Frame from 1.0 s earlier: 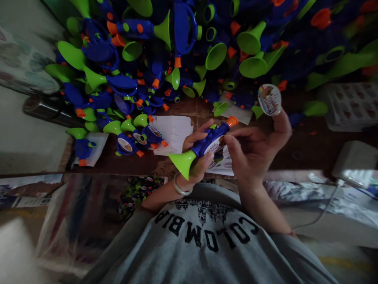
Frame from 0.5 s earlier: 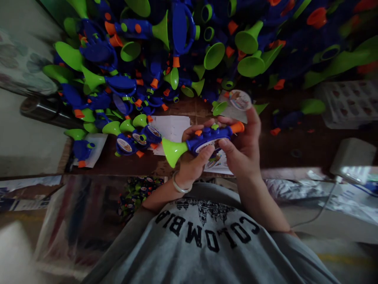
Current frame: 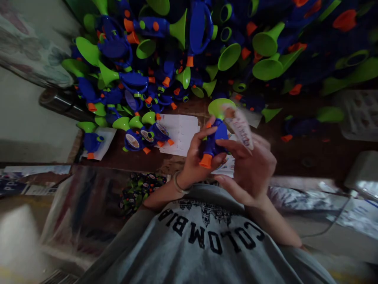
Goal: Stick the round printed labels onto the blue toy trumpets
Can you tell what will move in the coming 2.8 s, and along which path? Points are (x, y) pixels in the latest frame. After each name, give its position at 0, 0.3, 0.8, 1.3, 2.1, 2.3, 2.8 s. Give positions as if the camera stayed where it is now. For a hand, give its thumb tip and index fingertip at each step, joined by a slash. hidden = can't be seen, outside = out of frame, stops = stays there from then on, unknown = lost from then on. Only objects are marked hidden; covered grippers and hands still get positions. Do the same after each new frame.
blue toy trumpet: (214, 136) (223, 139) (226, 138) (227, 137) (133, 135) (127, 144) (128, 145)
white label backing sheet: hidden hidden hidden hidden (214, 143) (212, 143) (221, 139)
round printed label: (239, 128) (228, 150) (228, 147) (226, 147) hidden hidden hidden
left hand: (227, 161)/(217, 128) (218, 162)/(212, 123) (223, 163)/(219, 126) (222, 159)/(220, 132) (148, 146)/(137, 134) (146, 150)/(130, 137) (155, 152)/(145, 141)
right hand: (213, 176)/(241, 141) (238, 144)/(244, 143) (238, 142)/(243, 142) (235, 139)/(240, 140) (224, 143)/(241, 121) (215, 149)/(229, 125) (239, 134)/(247, 120)

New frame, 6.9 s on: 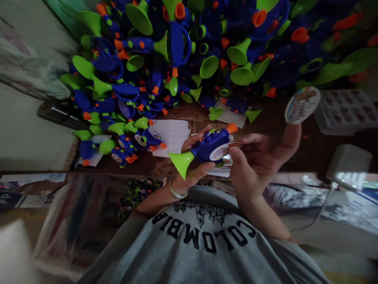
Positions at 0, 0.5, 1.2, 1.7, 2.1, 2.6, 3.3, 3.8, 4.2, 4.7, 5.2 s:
blue toy trumpet: (207, 147) (204, 147) (204, 147) (208, 145) (208, 141) (204, 139) (208, 138) (207, 137) (205, 135) (129, 130) (133, 134)
round printed label: (220, 151) (214, 151) (214, 150) (214, 149) (213, 147) hidden hidden hidden hidden hidden hidden
round printed label: (302, 105) (288, 104) (313, 104) (296, 94) (261, 99) (217, 124) (209, 149) (207, 148) (206, 147) hidden hidden
left hand: (214, 166)/(205, 134) (215, 163)/(203, 132) (211, 158)/(202, 142) (213, 158)/(204, 142) (207, 153)/(201, 132) (213, 162)/(198, 130) (204, 163)/(200, 131) (204, 158)/(200, 137) (204, 162)/(199, 136) (149, 137)/(142, 123) (161, 148)/(152, 130)
right hand: (226, 146)/(297, 122) (223, 148)/(289, 125) (227, 141)/(288, 118) (225, 137)/(279, 111) (221, 142)/(270, 104) (203, 182)/(221, 147) (219, 144)/(226, 144) (216, 142)/(221, 141) (214, 140)/(221, 134) (221, 149)/(227, 133) (217, 145)/(225, 126)

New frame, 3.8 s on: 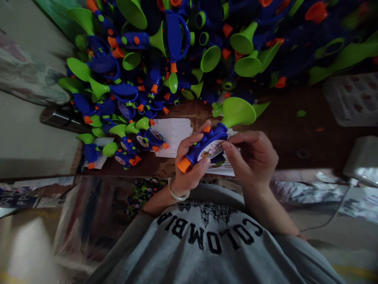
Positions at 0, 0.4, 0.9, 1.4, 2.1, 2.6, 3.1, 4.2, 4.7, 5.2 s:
blue toy trumpet: (211, 140) (209, 139) (129, 132) (134, 136) (135, 139) stops
blue toy trumpet: hidden hidden hidden hidden hidden hidden hidden hidden (308, 69) (234, 129)
round printed label: hidden hidden hidden hidden hidden hidden hidden hidden outside (269, 71)
round printed label: hidden hidden hidden hidden hidden hidden (243, 129) hidden hidden outside
left hand: (209, 161)/(204, 138) (210, 165)/(203, 137) (151, 138)/(143, 124) (164, 149)/(154, 130) (225, 138)/(230, 125) (225, 142)/(230, 131) (225, 135)/(225, 124) (227, 129)/(232, 123) (226, 126)/(229, 108) (228, 135)/(231, 114)
right hand: (222, 143)/(227, 142) (219, 141)/(227, 134) (226, 147)/(233, 130) (221, 142)/(230, 123) (226, 144)/(226, 140) (231, 151)/(224, 154) (226, 156)/(231, 138) unknown

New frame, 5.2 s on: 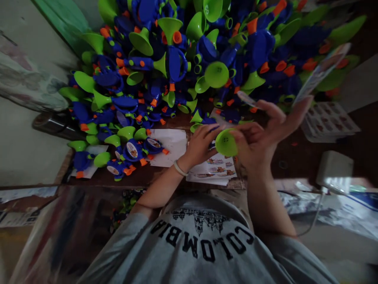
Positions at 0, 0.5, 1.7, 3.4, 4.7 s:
blue toy trumpet: (223, 142) (200, 142) (204, 150) (202, 143) (206, 146)
round printed label: (247, 99) (227, 142) (211, 154) hidden hidden
round printed label: (322, 71) (266, 108) (245, 113) (222, 121) (206, 155)
left hand: (219, 146)/(221, 129) (195, 143)/(200, 135) (208, 162)/(201, 146) (216, 170)/(201, 136) (205, 164)/(200, 141)
right hand: (231, 128)/(284, 88) (235, 142)/(275, 115) (219, 148)/(252, 119) (204, 173)/(228, 139) (212, 148)/(212, 147)

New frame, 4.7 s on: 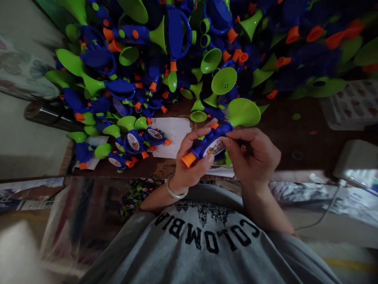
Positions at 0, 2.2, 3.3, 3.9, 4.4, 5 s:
white label backing sheet: hidden (207, 165) (209, 164) (214, 165) (230, 179) (217, 165)
left hand: (214, 158)/(208, 132) (106, 199)/(102, 197) (161, 167)/(159, 158) (204, 159)/(203, 148) (179, 141)/(193, 139) (214, 149)/(206, 148)
right hand: (223, 140)/(223, 139) (137, 210)/(125, 200) (222, 158)/(216, 154) (225, 161)/(216, 158) (263, 153)/(257, 153) (244, 162)/(236, 153)

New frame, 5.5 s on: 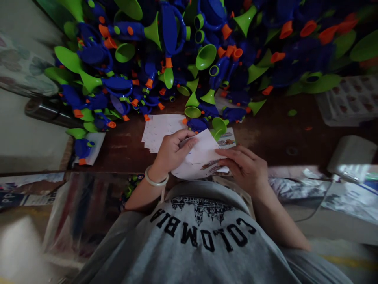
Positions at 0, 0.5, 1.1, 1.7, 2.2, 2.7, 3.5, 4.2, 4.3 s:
blue toy trumpet: hidden hidden hidden hidden (206, 130) (185, 137) (194, 142) (192, 142) (190, 144)
white label backing sheet: (198, 157) (196, 162) (191, 161) (162, 138) (158, 132) stops
round printed label: (211, 164) (211, 172) (217, 139) (234, 133) (242, 94) (291, 95) (246, 100) (243, 101) (245, 98)
round printed label: hidden hidden (209, 171) (216, 133) (220, 108) (217, 141) (201, 148) (199, 147) (197, 148)
left hand: (198, 140)/(197, 141) (193, 138)/(191, 141) (185, 135)/(183, 140) (166, 118)/(165, 120) (191, 134)/(189, 117) (191, 143)/(190, 125) (203, 159)/(194, 128) (198, 155)/(192, 131) (198, 158)/(189, 132)
right hand: (220, 157)/(214, 152) (227, 168)/(221, 172) (219, 167)/(230, 149) (220, 161)/(239, 144) (213, 132)/(226, 111) (216, 153)/(271, 119) (213, 137)/(234, 110) (210, 139)/(250, 110) (207, 140)/(251, 112)

